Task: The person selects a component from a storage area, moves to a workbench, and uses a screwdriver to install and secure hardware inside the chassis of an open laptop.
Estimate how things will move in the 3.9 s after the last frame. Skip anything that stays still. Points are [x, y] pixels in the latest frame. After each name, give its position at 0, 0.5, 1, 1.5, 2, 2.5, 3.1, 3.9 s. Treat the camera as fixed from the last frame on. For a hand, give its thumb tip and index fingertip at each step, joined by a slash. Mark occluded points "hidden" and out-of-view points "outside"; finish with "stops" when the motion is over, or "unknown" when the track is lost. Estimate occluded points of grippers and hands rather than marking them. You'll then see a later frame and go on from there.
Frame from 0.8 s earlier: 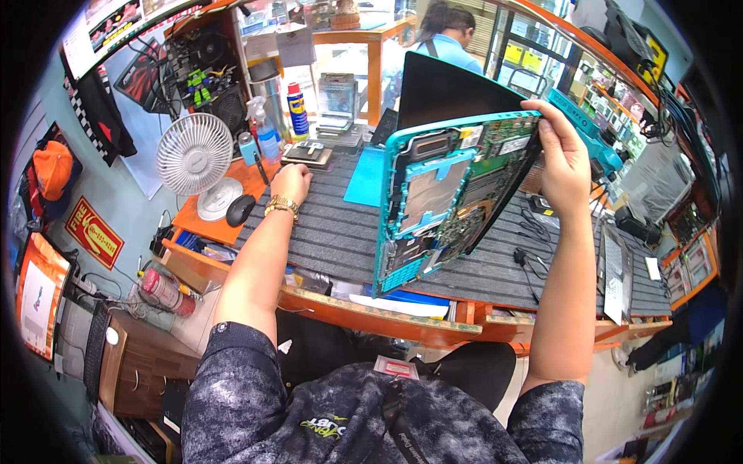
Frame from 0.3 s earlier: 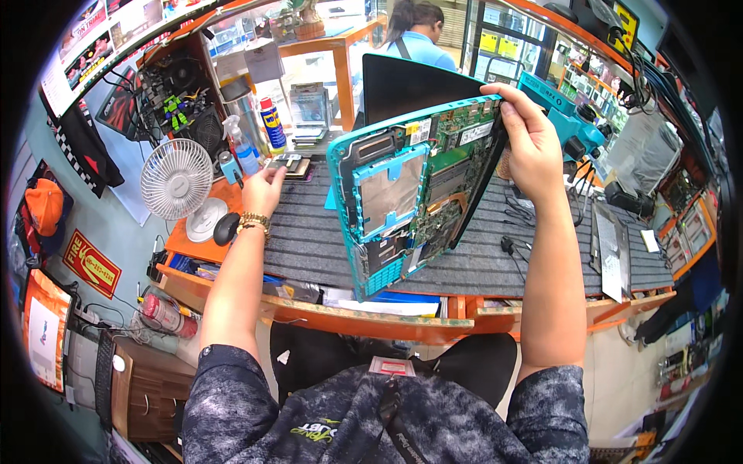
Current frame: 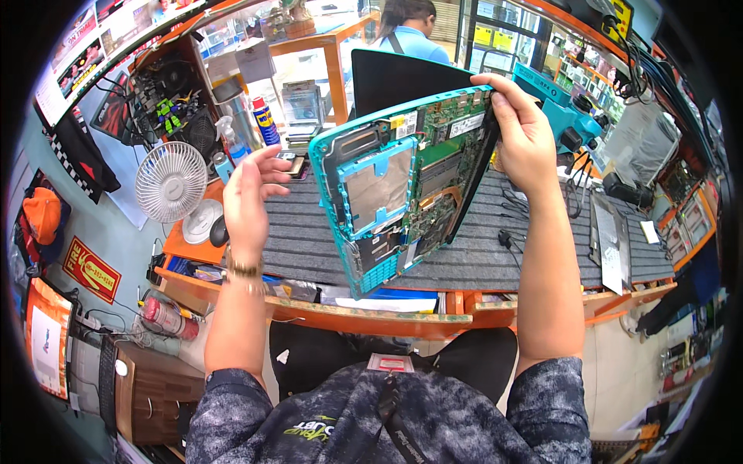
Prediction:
teal laptop base with exposed motherboard: [403, 183] [400, 181] [410, 168] [420, 194] [436, 219] [433, 225] [434, 226] [430, 209]
black laptop screen with teal lid: [404, 81] [412, 78] [444, 60] [434, 258] [420, 274] [431, 272] stops
left hand: [255, 164]/[274, 149] [369, 203]/[359, 184] [390, 145]/[384, 129] [476, 131]/[469, 116] [493, 181]/[487, 173] [491, 184]/[483, 173] [493, 189]/[488, 183] [490, 170]/[481, 140]
right hand: [494, 95]/[474, 80] [491, 112]/[483, 97] [488, 145]/[463, 142] [490, 217]/[473, 201] [461, 258]/[447, 249] [460, 276]/[443, 281] [517, 278]/[513, 279] [515, 280]/[511, 281]

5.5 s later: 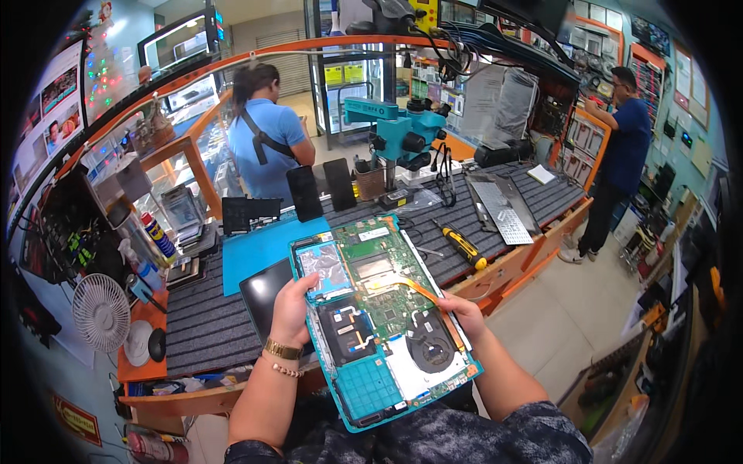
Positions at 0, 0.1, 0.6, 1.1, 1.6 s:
teal laptop base with exposed motherboard: [377, 316] [363, 311] [474, 306] [577, 360] [574, 450]
left hand: [313, 277]/[322, 273] [295, 278]/[309, 274] [279, 276]/[303, 272] [319, 299]/[333, 300] [374, 315]/[386, 316]
right hand: [440, 299]/[412, 289] [421, 303]/[397, 287] [513, 325]/[507, 302] [585, 395]/[597, 378] outside

